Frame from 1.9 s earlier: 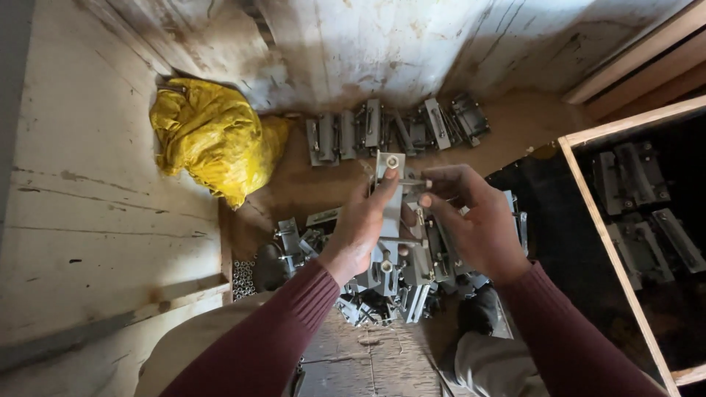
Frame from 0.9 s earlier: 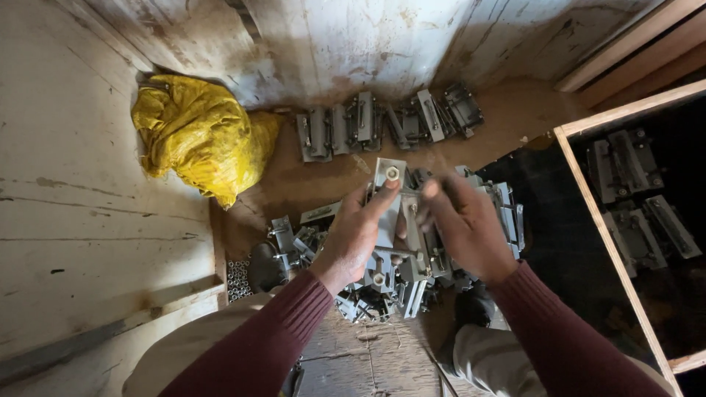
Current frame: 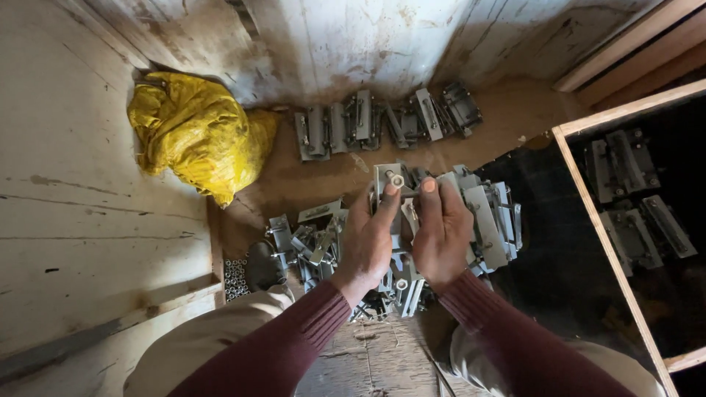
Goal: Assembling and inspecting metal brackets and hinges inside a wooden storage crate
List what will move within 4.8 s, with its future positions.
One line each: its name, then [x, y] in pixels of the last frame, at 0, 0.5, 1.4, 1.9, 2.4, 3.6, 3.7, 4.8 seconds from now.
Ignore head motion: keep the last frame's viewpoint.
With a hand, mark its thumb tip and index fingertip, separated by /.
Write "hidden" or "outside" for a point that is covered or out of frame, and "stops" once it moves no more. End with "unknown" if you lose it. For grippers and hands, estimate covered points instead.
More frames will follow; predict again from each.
grey metal bracket with bolts: [394, 229] [392, 228] [358, 194] [367, 199] [368, 200] [373, 203] [377, 206] [382, 206]
left hand: [402, 175]/[412, 194] [405, 176]/[403, 174] [346, 145]/[375, 173] [358, 154]/[383, 178] [360, 153]/[387, 179] [370, 155]/[392, 182] [373, 158]/[394, 188] [404, 201]/[387, 196]
right hand: [434, 174]/[419, 208] [430, 177]/[416, 209] [401, 222]/[403, 212] [394, 229]/[401, 226] [400, 227]/[406, 231] [405, 232]/[416, 237] [405, 222]/[409, 227] [405, 191]/[419, 174]

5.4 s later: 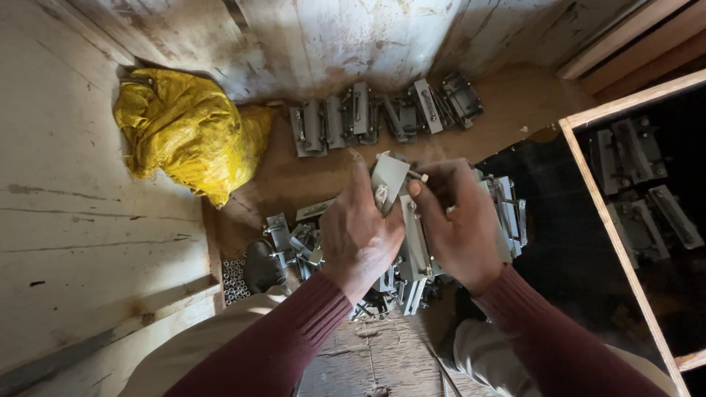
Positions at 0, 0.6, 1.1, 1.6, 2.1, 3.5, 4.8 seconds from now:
grey metal bracket with bolts: [382, 201] [384, 200] [386, 198] [389, 198] [391, 196] [349, 181] [346, 181]
left hand: [391, 200]/[372, 171] [410, 198]/[374, 173] [407, 198]/[373, 174] [418, 195]/[374, 168] [402, 202]/[379, 175] [385, 154]/[355, 170] [378, 158]/[354, 172]
right hand: [408, 181]/[419, 177] [440, 158]/[417, 203] [431, 164]/[420, 199] [431, 164]/[413, 198] [438, 162]/[431, 205] [394, 224]/[413, 234] [385, 218]/[400, 236]

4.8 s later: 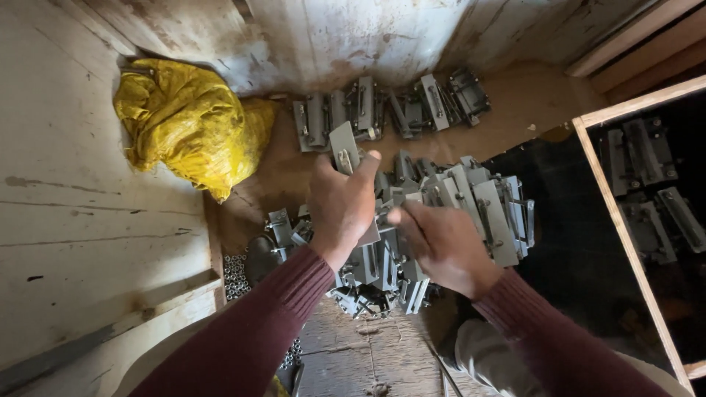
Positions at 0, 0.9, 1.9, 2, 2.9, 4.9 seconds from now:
grey metal bracket with bolts: [352, 180] [360, 178] [357, 215] [361, 215] [363, 225] [365, 220]
left hand: [385, 158]/[359, 171] [400, 161]/[354, 164] [382, 208]/[359, 212] [386, 219]/[360, 221] [378, 246]/[366, 269] [335, 125]/[333, 129]
right hand: [391, 219]/[406, 238] [397, 226]/[389, 245] [417, 184]/[418, 199] [418, 188]/[416, 198] [403, 205]/[407, 203] unknown

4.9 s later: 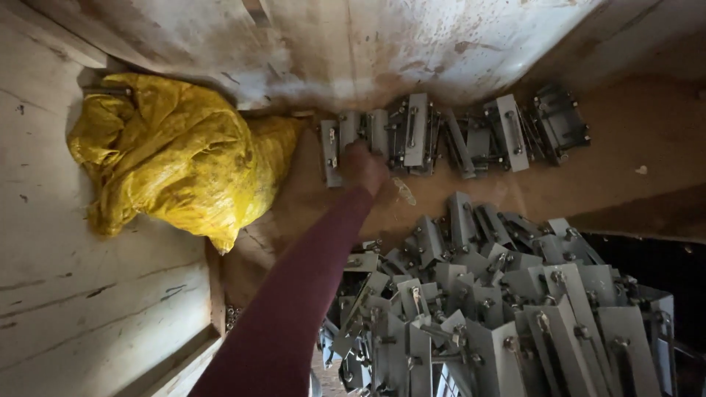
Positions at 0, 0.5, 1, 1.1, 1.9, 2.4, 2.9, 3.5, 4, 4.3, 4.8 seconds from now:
grey metal bracket with bolts: [378, 141] [383, 141] [378, 160] [384, 186] outside outside outside outside outside outside outside
left hand: [375, 156]/[371, 159] [384, 147]/[385, 151] [375, 115]/[368, 102] [380, 124]/[392, 121] outside outside/[529, 392] outside outside outside outside outside

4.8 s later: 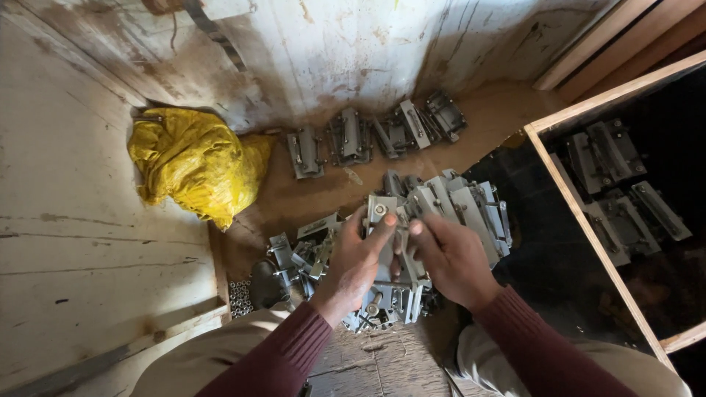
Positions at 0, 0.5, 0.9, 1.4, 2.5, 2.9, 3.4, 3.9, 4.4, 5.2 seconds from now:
grey metal bracket with bolts: [382, 254] [382, 254] [367, 241] [357, 236] [361, 238] [361, 238] [361, 238] [360, 240] [361, 239] [366, 245]
left hand: [397, 213]/[399, 217] [399, 214]/[399, 215] [374, 197]/[382, 210] [353, 194]/[365, 211] [355, 199]/[365, 209] [354, 199]/[364, 211] [354, 199]/[364, 209] [353, 203]/[363, 214] [355, 198]/[364, 202] [370, 204]/[373, 211]
right hand: [410, 225]/[405, 237] [405, 229]/[406, 232] [404, 246]/[402, 248] [392, 255]/[394, 255] [388, 257]/[395, 268] [386, 261]/[391, 264] [384, 262]/[398, 272] [384, 254]/[399, 276] [388, 259]/[390, 274] [395, 246]/[394, 254]

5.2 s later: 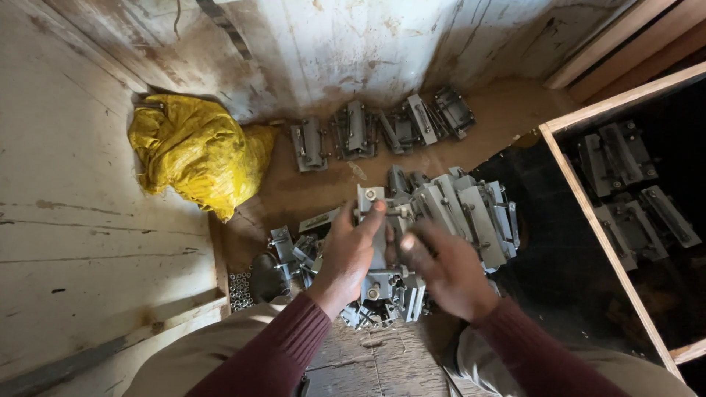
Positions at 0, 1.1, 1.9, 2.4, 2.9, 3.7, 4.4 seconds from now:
grey metal bracket with bolts: [374, 243] [391, 256] [383, 240] [384, 237] stops
left hand: [381, 201]/[382, 208] [411, 219]/[411, 224] [391, 241]/[379, 207] [395, 238]/[377, 196] [396, 238]/[377, 193] [400, 235]/[378, 196] [406, 235]/[385, 196]
right hand: [404, 244]/[402, 253] [414, 223]/[413, 244] [426, 210]/[417, 236] [414, 212]/[411, 225] [426, 202]/[415, 247] [418, 214]/[407, 232] [421, 209]/[414, 243]

